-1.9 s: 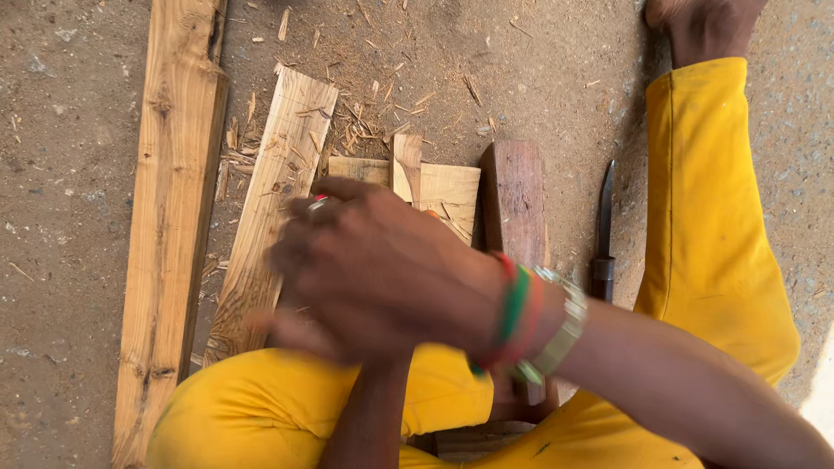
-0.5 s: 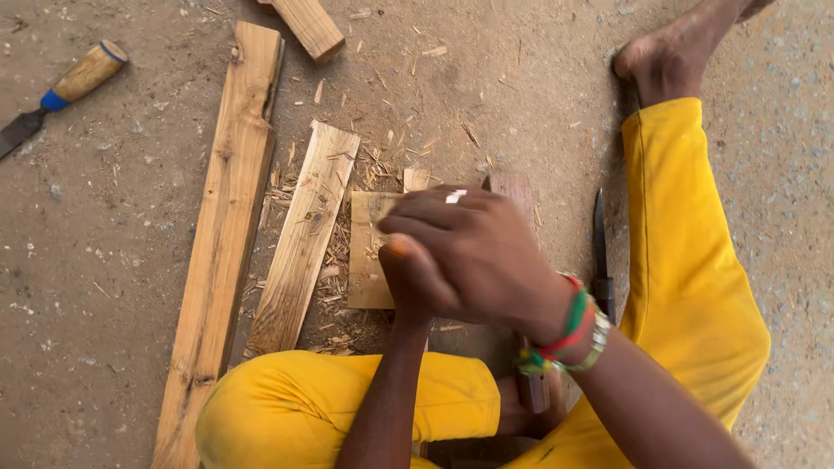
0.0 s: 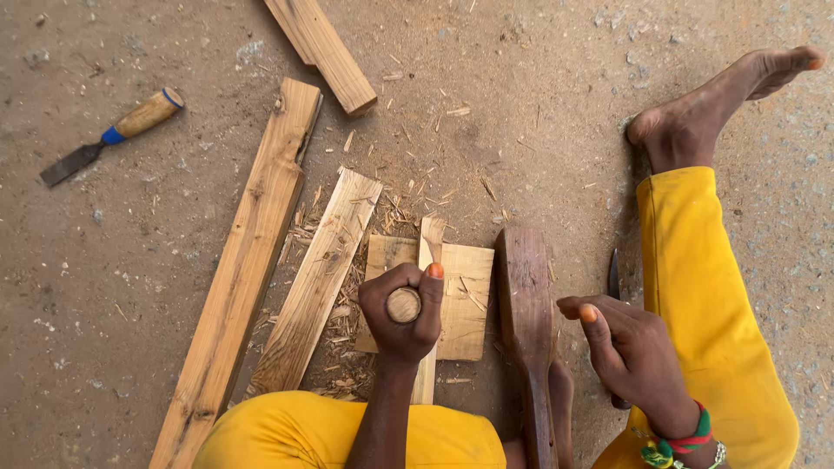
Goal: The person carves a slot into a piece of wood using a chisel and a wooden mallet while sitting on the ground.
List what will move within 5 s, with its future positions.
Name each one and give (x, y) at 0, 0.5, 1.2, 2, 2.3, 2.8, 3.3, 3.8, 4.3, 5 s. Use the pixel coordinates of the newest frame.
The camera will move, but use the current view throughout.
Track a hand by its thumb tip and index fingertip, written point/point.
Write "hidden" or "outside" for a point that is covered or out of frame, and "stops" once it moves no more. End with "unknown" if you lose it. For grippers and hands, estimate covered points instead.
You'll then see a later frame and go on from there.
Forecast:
wide chisel with plain wooden handle: (404, 305) (400, 304) (427, 292) (367, 299) (384, 296) (387, 279) (384, 274) (379, 276) (380, 274) (357, 271)
left hand: (433, 272)/(419, 307) (436, 271)/(429, 302) (456, 257)/(441, 290) (398, 260)/(411, 290) (416, 258)/(413, 301) (419, 248)/(410, 286) (418, 245)/(416, 281) (414, 242)/(402, 283) (413, 246)/(402, 283) (394, 234)/(392, 274)
right hand: (580, 312)/(566, 312) (566, 321)/(552, 316) (543, 311)/(527, 298) (537, 330)/(524, 300) (527, 326)/(518, 300) (523, 321)/(512, 295) (513, 312)/(505, 292) (525, 309)/(516, 289) (527, 308)/(524, 289) (514, 310)/(507, 293)

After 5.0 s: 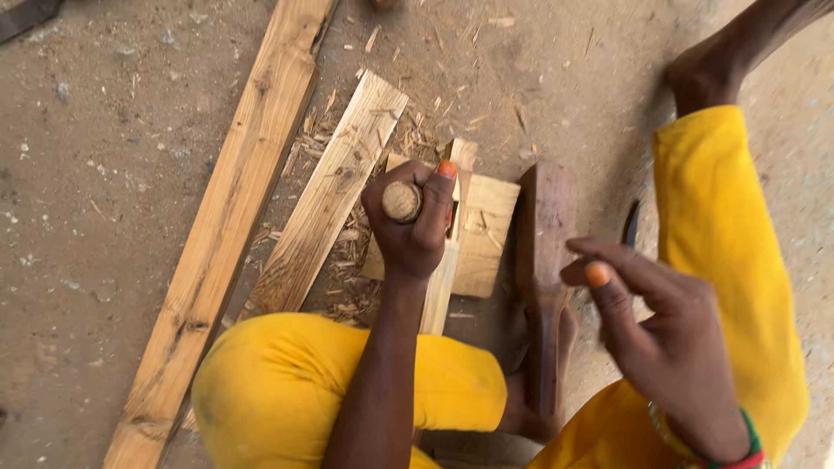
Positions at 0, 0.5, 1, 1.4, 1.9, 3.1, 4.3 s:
wide chisel with plain wooden handle: (401, 201) (420, 204) (425, 210) (422, 211) (398, 205) (417, 209) (403, 207)
left hand: (453, 161)/(442, 209) (464, 174)/(442, 217) (469, 182)/(447, 224) (457, 192)/(448, 208) (441, 172)/(435, 214) (458, 179)/(444, 219) (440, 178)/(437, 216)

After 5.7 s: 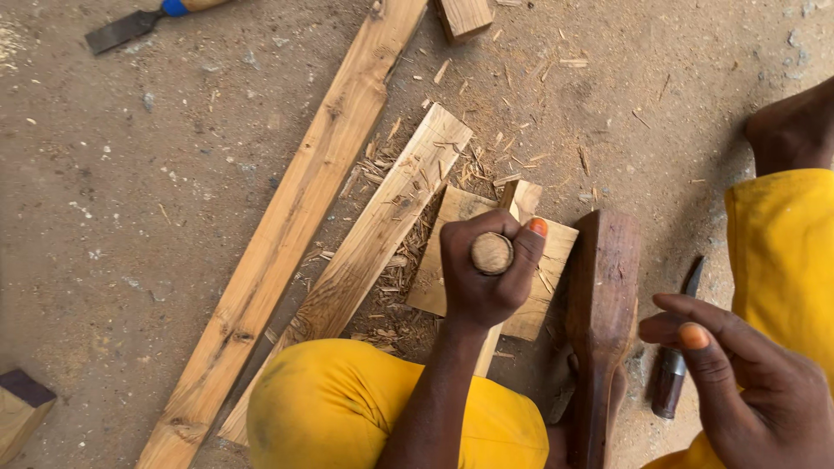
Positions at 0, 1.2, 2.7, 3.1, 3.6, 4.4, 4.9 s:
wide chisel with plain wooden handle: (491, 253) hidden (475, 267) (500, 269) (499, 268) hidden hidden
left hand: (539, 225)/(516, 262) (552, 248)/(531, 277) (523, 231)/(504, 270) (542, 244)/(521, 277) (549, 248)/(530, 270) (485, 254)/(524, 245) (468, 251)/(528, 246)
right hand: (689, 332)/(669, 311) (401, 261)/(427, 227) (709, 282)/(689, 246) (633, 291)/(629, 262) (551, 296)/(542, 250) (400, 247)/(441, 231) (456, 272)/(501, 291)

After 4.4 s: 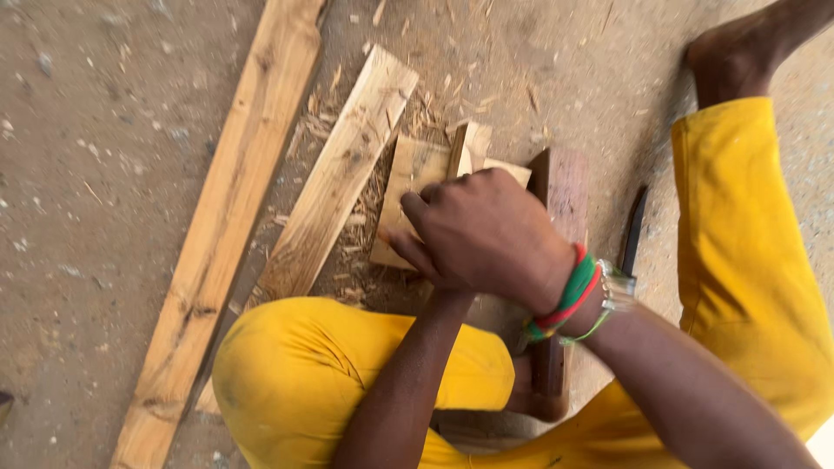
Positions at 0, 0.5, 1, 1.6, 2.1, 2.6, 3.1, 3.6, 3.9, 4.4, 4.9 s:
wide chisel with plain wooden handle: hidden hidden hidden (482, 251) (472, 253) (463, 254) (454, 256) hidden hidden hidden hidden
left hand: (438, 236)/(475, 223) (424, 235)/(479, 223) (506, 231)/(496, 249) (528, 230)/(508, 245) (474, 228)/(499, 230) (426, 227)/(476, 216) (493, 232)/(472, 266) (447, 243)/(471, 227) (407, 232)/(452, 190) (479, 215)/(497, 199) (536, 223)/(524, 221)
right hand: (355, 239)/(394, 219) (414, 257)/(459, 269) (489, 267)/(491, 263) (542, 270)/(522, 246) (422, 301)/(424, 233) (422, 263)/(439, 242) (624, 293)/(587, 246) (407, 299)/(418, 248) (404, 292)/(419, 244) (479, 353)/(463, 274) (402, 330)/(433, 291)

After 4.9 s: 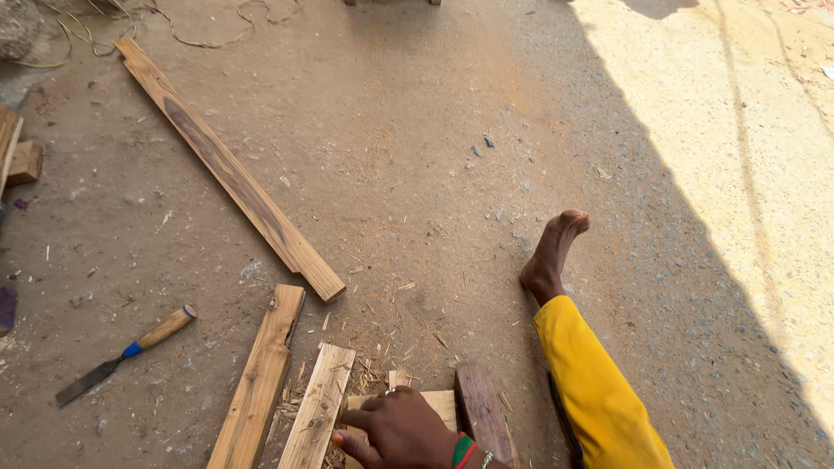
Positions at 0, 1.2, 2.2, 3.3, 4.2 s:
wide chisel with plain wooden handle: hidden (382, 382) (507, 383) (484, 373) (484, 373)
long narrow chisel with dark handle: (564, 423) (564, 423) (564, 423) (449, 414) (427, 395)
left hand: (429, 369)/(427, 373) (414, 389)/(405, 389) outside/(480, 457) (457, 419)/(429, 398) (451, 378)/(428, 387)
right hand: (335, 450)/(367, 435) (434, 385)/(437, 399) (525, 392)/(531, 390) (500, 401)/(486, 398) (476, 395)/(473, 387)

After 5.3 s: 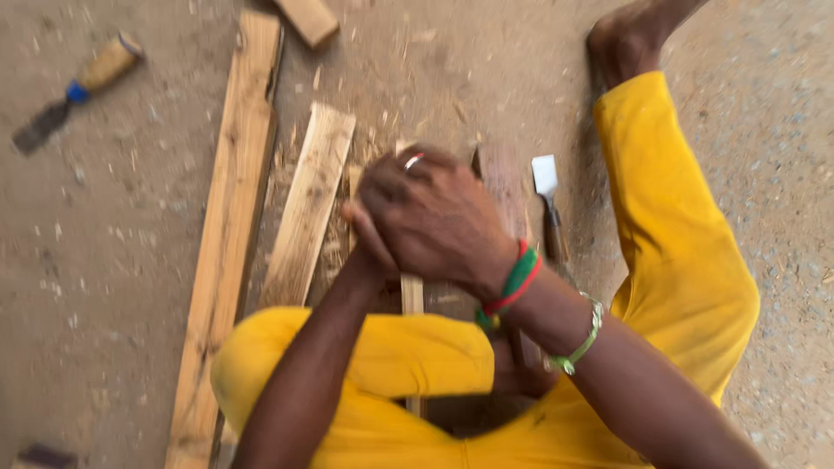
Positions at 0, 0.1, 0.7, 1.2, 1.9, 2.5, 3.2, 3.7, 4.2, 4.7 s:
long narrow chisel with dark handle: hidden hidden hidden (321, 193) (372, 183) (448, 148) (362, 213) (389, 228) (416, 243) (445, 259)
left hand: (414, 184)/(451, 165) (401, 176)/(449, 160) (403, 178)/(451, 158) (388, 149)/(376, 182) (387, 152)/(369, 187) (414, 165)/(390, 128) (381, 149)/(371, 186) (371, 192)/(407, 183) (395, 208)/(415, 203) (406, 154)/(404, 168)
right hand: (329, 207)/(362, 199) (329, 201)/(361, 197) (352, 183)/(371, 180) (611, 167)/(558, 167) (440, 190)/(448, 170) (342, 210)/(376, 173) (441, 128)/(437, 106) (261, 209)/(323, 230) (222, 212)/(308, 214) (414, 162)/(395, 163)

